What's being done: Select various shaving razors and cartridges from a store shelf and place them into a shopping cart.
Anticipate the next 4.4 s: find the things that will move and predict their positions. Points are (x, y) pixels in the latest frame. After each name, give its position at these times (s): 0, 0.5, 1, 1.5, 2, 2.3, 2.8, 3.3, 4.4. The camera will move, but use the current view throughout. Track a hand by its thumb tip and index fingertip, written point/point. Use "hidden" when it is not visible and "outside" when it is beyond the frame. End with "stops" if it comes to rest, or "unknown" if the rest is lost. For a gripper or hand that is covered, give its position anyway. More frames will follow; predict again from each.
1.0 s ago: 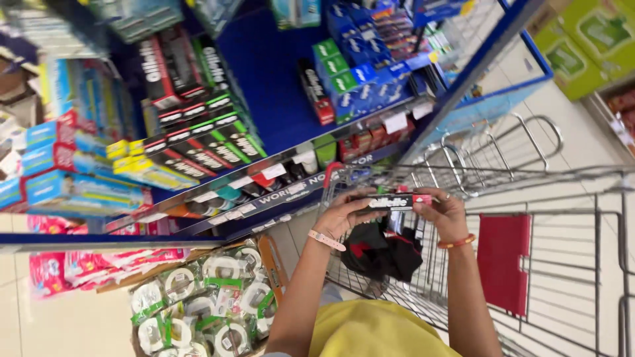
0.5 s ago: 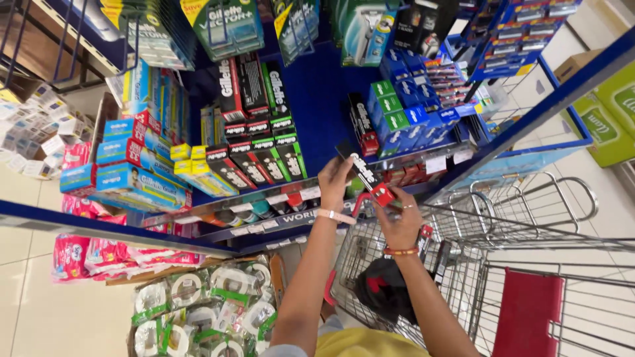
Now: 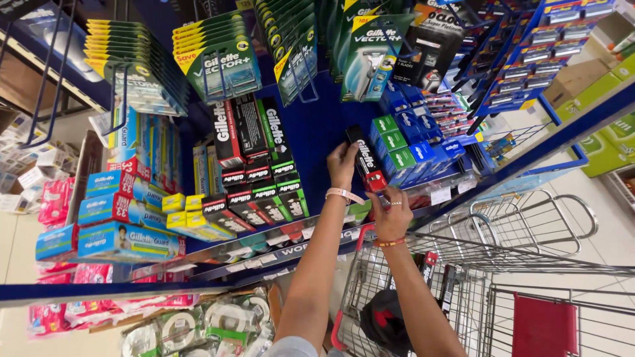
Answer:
left hand: (355, 143)/(357, 141) (361, 146)/(353, 137) (364, 161)/(350, 145) (348, 163)/(351, 147) (350, 163)/(354, 145) (350, 163)/(353, 144) (351, 163)/(353, 143) (356, 161)/(353, 145) (465, 315)/(457, 303)
right hand: (368, 193)/(385, 185) (369, 185)/(382, 185) (369, 206)/(377, 198) (378, 195)/(376, 191) (376, 182)/(365, 170) (377, 181)/(366, 170) (377, 180)/(366, 171) (377, 180)/(364, 168) (457, 314)/(450, 310)

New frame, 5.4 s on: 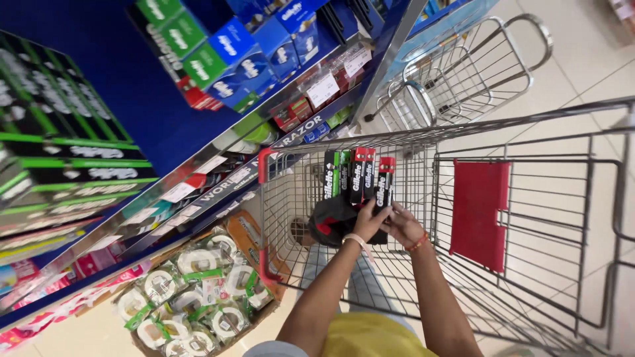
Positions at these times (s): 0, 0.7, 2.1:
black and red Gillette box: (383, 183) (303, 180) (211, 95)
left hand: (390, 208)/(387, 199) (304, 218)/(285, 197) (216, 128)/(188, 112)
right hand: (390, 212)/(386, 201) (279, 211)/(275, 156) (174, 122)/(122, 99)

